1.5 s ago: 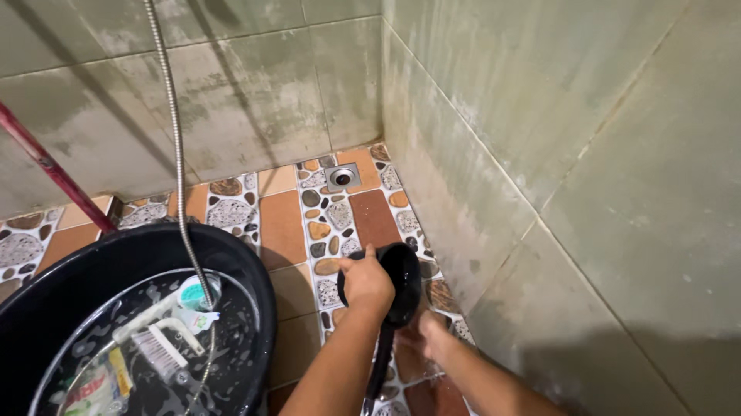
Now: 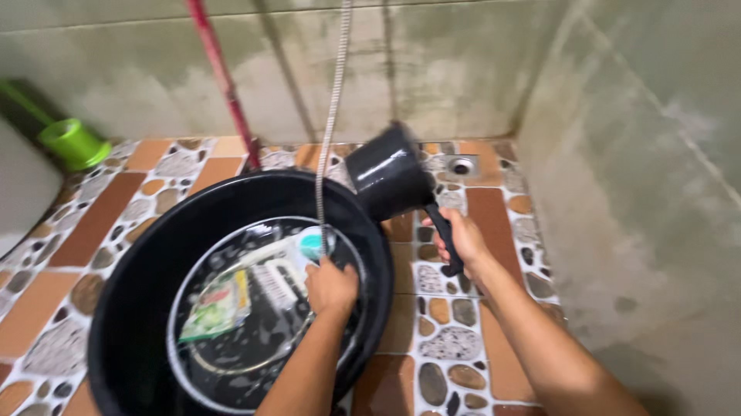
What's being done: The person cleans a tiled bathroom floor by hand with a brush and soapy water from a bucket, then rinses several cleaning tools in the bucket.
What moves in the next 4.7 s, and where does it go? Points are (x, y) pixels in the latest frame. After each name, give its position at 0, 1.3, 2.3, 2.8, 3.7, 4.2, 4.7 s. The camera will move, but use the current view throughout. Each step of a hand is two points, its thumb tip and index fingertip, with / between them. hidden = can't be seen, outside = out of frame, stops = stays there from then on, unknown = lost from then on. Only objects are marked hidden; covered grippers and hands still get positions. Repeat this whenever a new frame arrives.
black plastic water dipper: (390, 176) (264, 278) (435, 245) (501, 246) (291, 259) (320, 282) (294, 323)
left hand: (349, 264)/(326, 260) (263, 366)/(259, 373) (363, 234)/(364, 237) (414, 271)/(416, 261) (321, 346)/(319, 336) (249, 334)/(237, 319) (298, 383)/(300, 380)
right hand: (441, 210)/(425, 226) (307, 309)/(306, 296) (475, 245)/(474, 252) (467, 277)/(482, 276) (348, 294)/(340, 274) (357, 312)/(360, 308) (332, 340)/(345, 333)

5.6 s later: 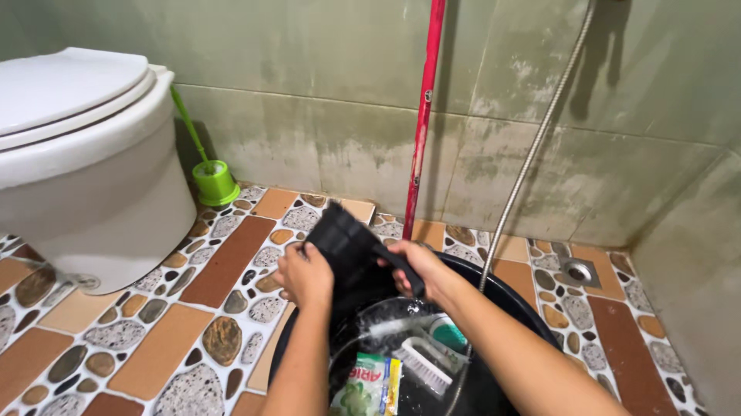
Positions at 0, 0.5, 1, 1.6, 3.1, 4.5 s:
black plastic water dipper: (344, 246) (351, 225) (479, 283) (689, 405) (449, 361) (604, 308)
large black plastic basin: (415, 352) (415, 352) (415, 352) (415, 352) (415, 352) (588, 355)
left hand: (311, 245)/(298, 246) (335, 265)/(329, 257) (374, 262)/(366, 264) (570, 347)/(563, 338) (339, 368)/(311, 330) (492, 339)/(429, 332)
right hand: (392, 248)/(382, 265) (376, 228)/(373, 239) (505, 313)/(508, 309) (692, 413)/outside (479, 381)/(481, 367) outside/(518, 411)

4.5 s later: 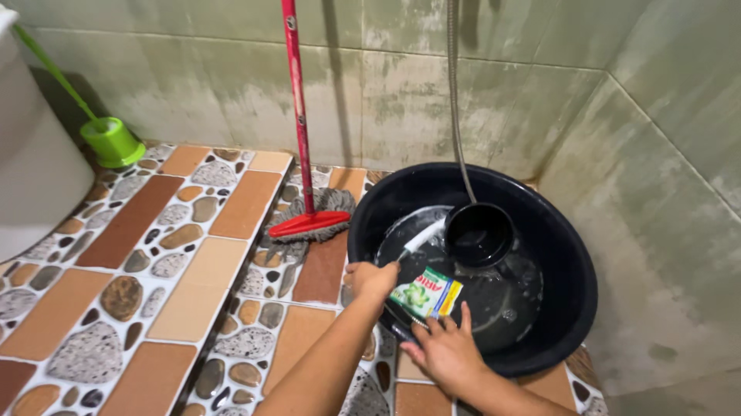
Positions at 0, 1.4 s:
large black plastic basin: (472, 268) (476, 220)
left hand: (397, 267)/(340, 270) (321, 294)/(301, 266)
right hand: (405, 350)/(416, 328) (385, 285)/(388, 249)

